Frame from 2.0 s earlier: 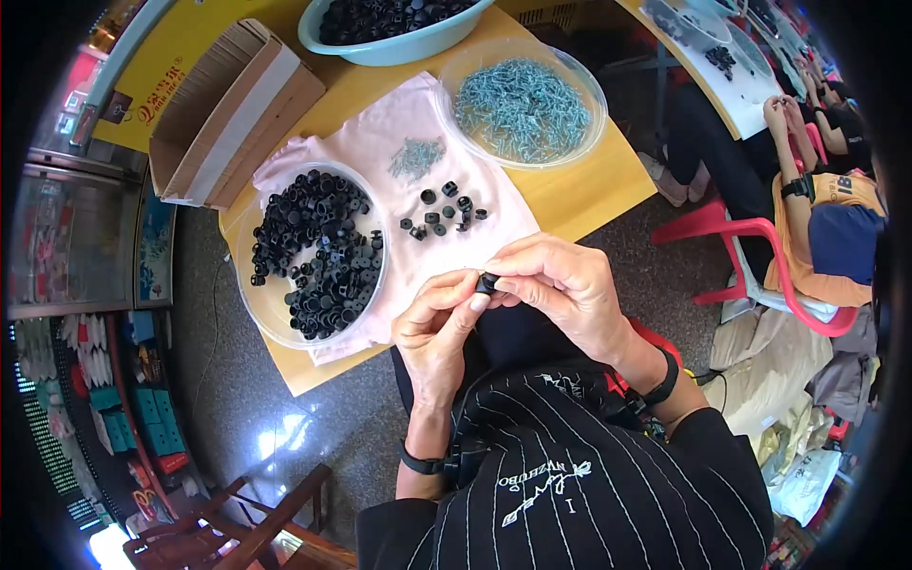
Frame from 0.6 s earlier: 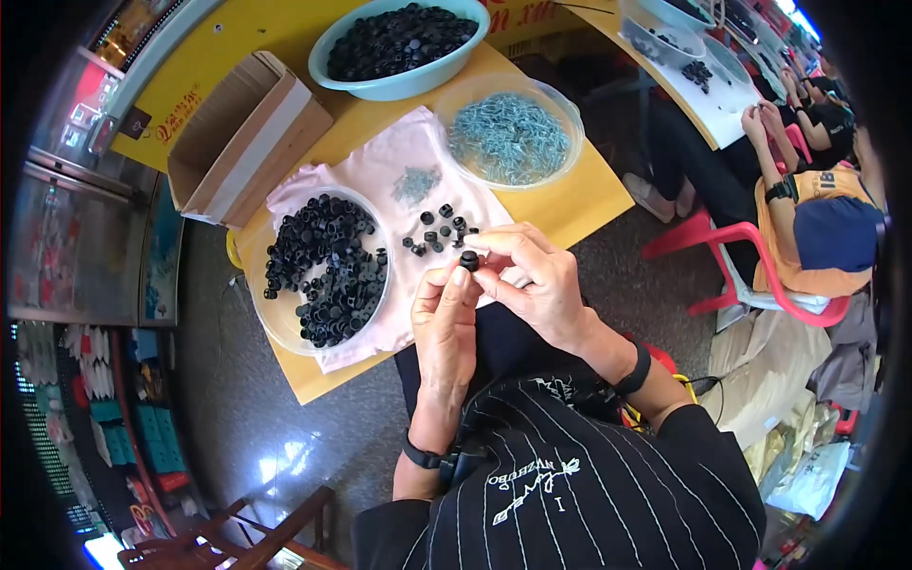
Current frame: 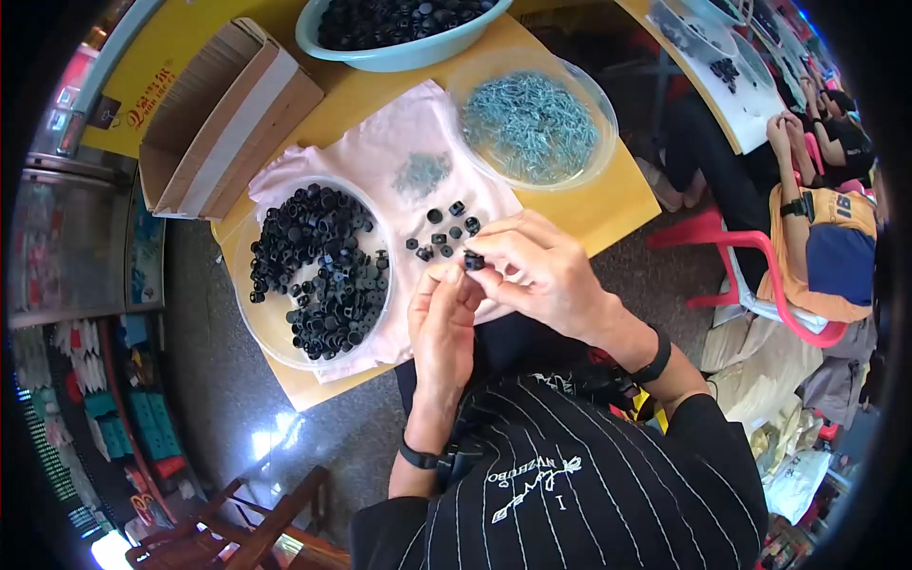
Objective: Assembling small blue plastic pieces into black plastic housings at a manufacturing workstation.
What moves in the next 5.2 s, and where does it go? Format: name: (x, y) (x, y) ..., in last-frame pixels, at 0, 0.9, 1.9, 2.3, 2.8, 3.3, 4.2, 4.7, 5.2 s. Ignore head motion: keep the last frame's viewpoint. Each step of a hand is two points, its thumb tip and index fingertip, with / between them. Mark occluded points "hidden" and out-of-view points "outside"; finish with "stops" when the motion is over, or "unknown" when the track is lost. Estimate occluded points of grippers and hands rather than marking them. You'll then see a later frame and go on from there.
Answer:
black plastic insert: (455, 232) (454, 232) (501, 269) (500, 269) (505, 261) (507, 285) (520, 264) (522, 264) (512, 295)
round black plastic housing: (435, 217) (435, 217) (435, 217) (435, 217) (435, 217) (435, 217) (435, 217) (434, 219) (476, 298)
small blue spring piece: hidden hidden hidden hidden (467, 255) (494, 292) (517, 274) (518, 274) (498, 292)
left hand: (449, 272)/(461, 268) (469, 298)/(466, 288) (404, 199)/(399, 191) (399, 199)/(394, 195) (463, 268)/(457, 263) (488, 305)/(481, 304) (436, 233)/(428, 208) (435, 225)/(425, 210) (475, 311)/(465, 271)
right hand: (486, 268)/(483, 245) (463, 232)/(471, 221) (509, 279)/(509, 266) (508, 280)/(507, 267) (517, 266)/(497, 254) (525, 284)/(500, 273) (529, 271)/(516, 258) (531, 271)/(518, 262) (526, 300)/(504, 280)

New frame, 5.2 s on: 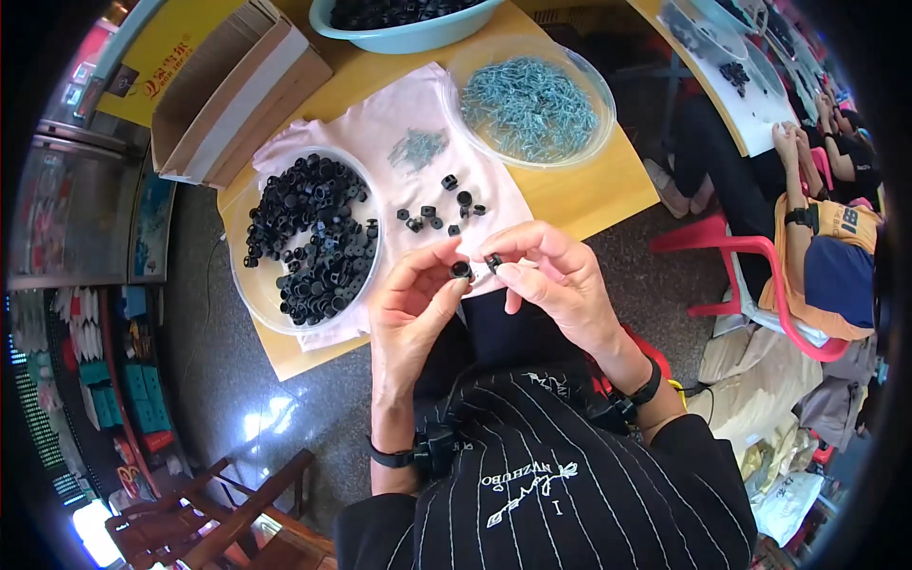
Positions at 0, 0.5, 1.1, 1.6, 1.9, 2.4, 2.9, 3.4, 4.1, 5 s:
black plastic insert: (493, 262) (487, 270) (486, 257) (456, 258) (448, 264) (453, 262) (453, 267) (467, 269) (463, 264) (495, 258)
round black plastic housing: (460, 269) (464, 282) (452, 282) (432, 270) (430, 270) (443, 268) (442, 271) (459, 275) (457, 269) (492, 265)
small blue spring piece: (480, 261) (478, 279) (476, 262) (445, 260) hidden hidden hidden hidden hidden hidden
left hand: (459, 284)/(451, 243) (461, 299)/(448, 274) (452, 296)/(438, 271) (429, 285)/(419, 256) (427, 287)/(411, 259) (443, 287)/(425, 262) (443, 289)/(428, 265) (459, 293)/(447, 268) (454, 290)/(442, 275) (486, 281)/(472, 264)
right hand: (509, 271)/(488, 250) (508, 276)/(485, 259) (510, 257)/(483, 244) (468, 270)/(463, 253) (460, 277)/(456, 257) (462, 278)/(462, 256) (471, 284)/(462, 254) (478, 282)/(475, 259) (478, 288)/(474, 262) (499, 277)/(503, 259)

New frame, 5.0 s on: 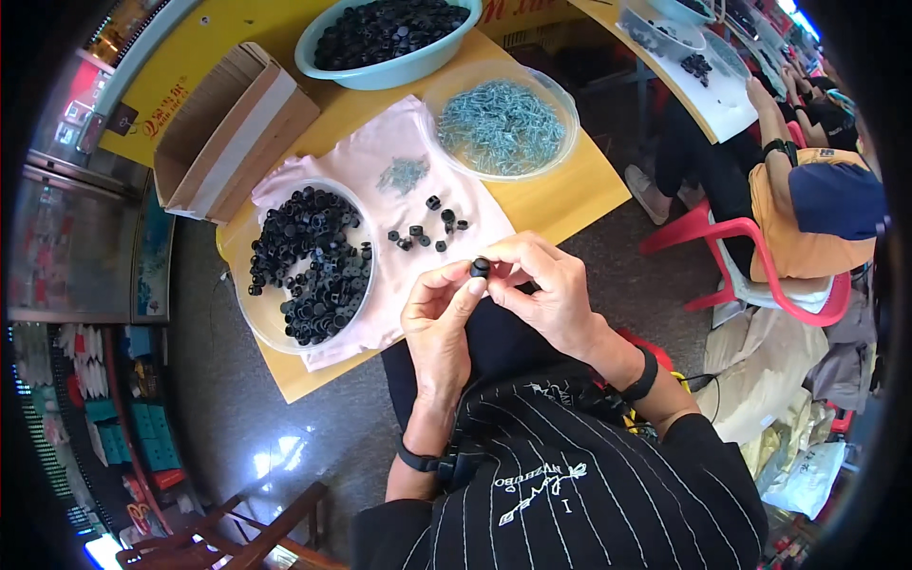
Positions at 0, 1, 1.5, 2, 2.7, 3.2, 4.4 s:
round black plastic housing: (433, 202) (433, 202) (436, 222) (439, 243) (441, 262) stops
black plastic insert: (440, 245) (440, 245) (440, 245) (440, 245) (485, 249) (489, 255) (462, 222)
left hand: (476, 286)/(461, 271) (436, 257)/(434, 245) (433, 222)/(441, 198) (439, 260)/(431, 236) (438, 279)/(427, 254) (393, 208)/(391, 199) (418, 232)/(413, 225)
right hand: (487, 281)/(488, 262) (435, 21)/(445, 3) (466, 223)/(468, 212) (450, 248)/(446, 238) (491, 260)/(484, 242) (497, 267)/(497, 252) (470, 225)/(462, 198)

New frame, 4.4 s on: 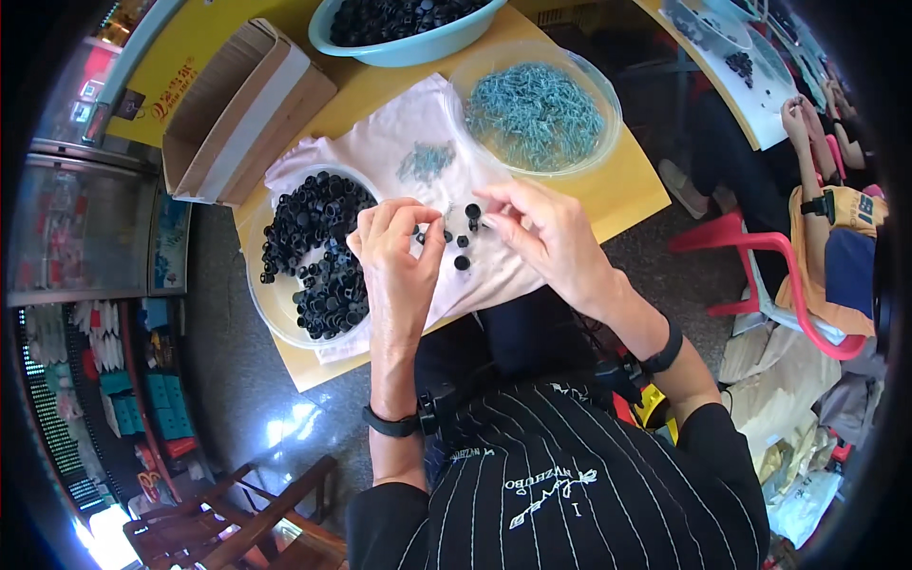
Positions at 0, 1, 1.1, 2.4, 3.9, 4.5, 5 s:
black plastic insert: (486, 222) hidden hidden (508, 236) (485, 322) (499, 296) (526, 270)
small blue spring piece: (440, 217) (434, 295) (438, 299) (502, 345) (479, 313) (490, 295) (527, 274)
left hand: (438, 229)/(433, 222) (441, 291)/(440, 289) (448, 294)/(446, 293) (495, 351)/(490, 342) (476, 322)/(468, 317) (484, 305)/(479, 295) (464, 279)/(451, 262)
right hand: (494, 227)/(487, 196) (447, 193)/(440, 181) (446, 190)/(438, 175) (527, 279)/(526, 268) (497, 328)/(487, 310) (512, 300)/(498, 281) (544, 273)/(523, 257)

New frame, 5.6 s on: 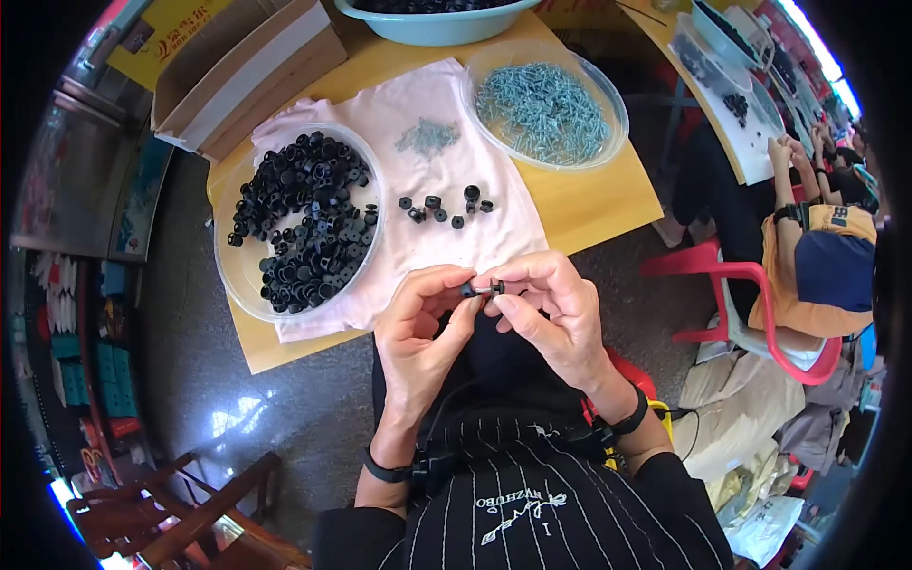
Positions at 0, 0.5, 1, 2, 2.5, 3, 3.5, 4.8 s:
round black plastic housing: (469, 289) (478, 289) (471, 287) (471, 295) (483, 296) (482, 289) (483, 278) (458, 274)
black plastic insert: (497, 286) (506, 285) (515, 278) (481, 294) (494, 290) (489, 283) (488, 271) (466, 269)
left hand: (473, 303)/(464, 272) (475, 305)/(465, 274) (467, 303)/(458, 272) (464, 312)/(448, 282) (474, 314)/(468, 292) (470, 306)/(464, 289) (478, 295)/(470, 283) (455, 293)/(446, 280)
right hand: (501, 304)/(500, 277) (521, 294)/(508, 269) (521, 292)/(513, 262) (497, 306)/(492, 283) (504, 304)/(500, 282) (496, 308)/(496, 276) (491, 293)/(494, 263) (482, 288)/(478, 261)

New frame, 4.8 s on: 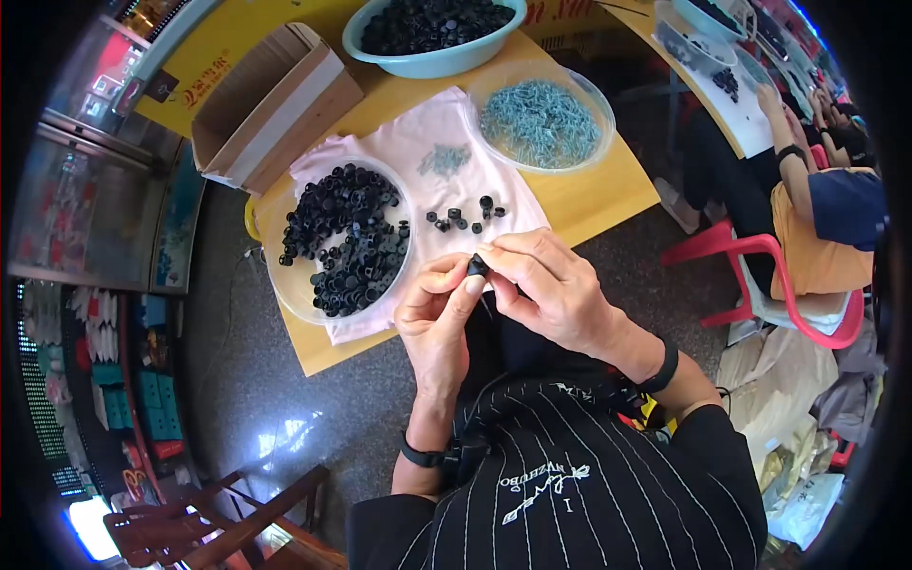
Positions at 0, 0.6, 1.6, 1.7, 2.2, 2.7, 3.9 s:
round black plastic housing: (476, 266) (472, 292) (487, 252) (486, 254) (477, 267) (470, 265) (477, 272)
black plastic insert: (480, 261) (480, 285) hidden hidden (483, 260) (475, 260) (482, 266)
left hand: (476, 284)/(467, 273) (472, 309)/(463, 301) (484, 265)/(477, 258) (483, 267)/(476, 258) (474, 284)/(466, 270) (466, 284)/(456, 265) (472, 287)/(468, 269)
right hand: (497, 277)/(489, 253) (498, 293)/(485, 275) (501, 267)/(497, 244) (501, 265)/(496, 242) (495, 270)/(490, 253) (490, 269)/(480, 255) (490, 275)/(487, 259)

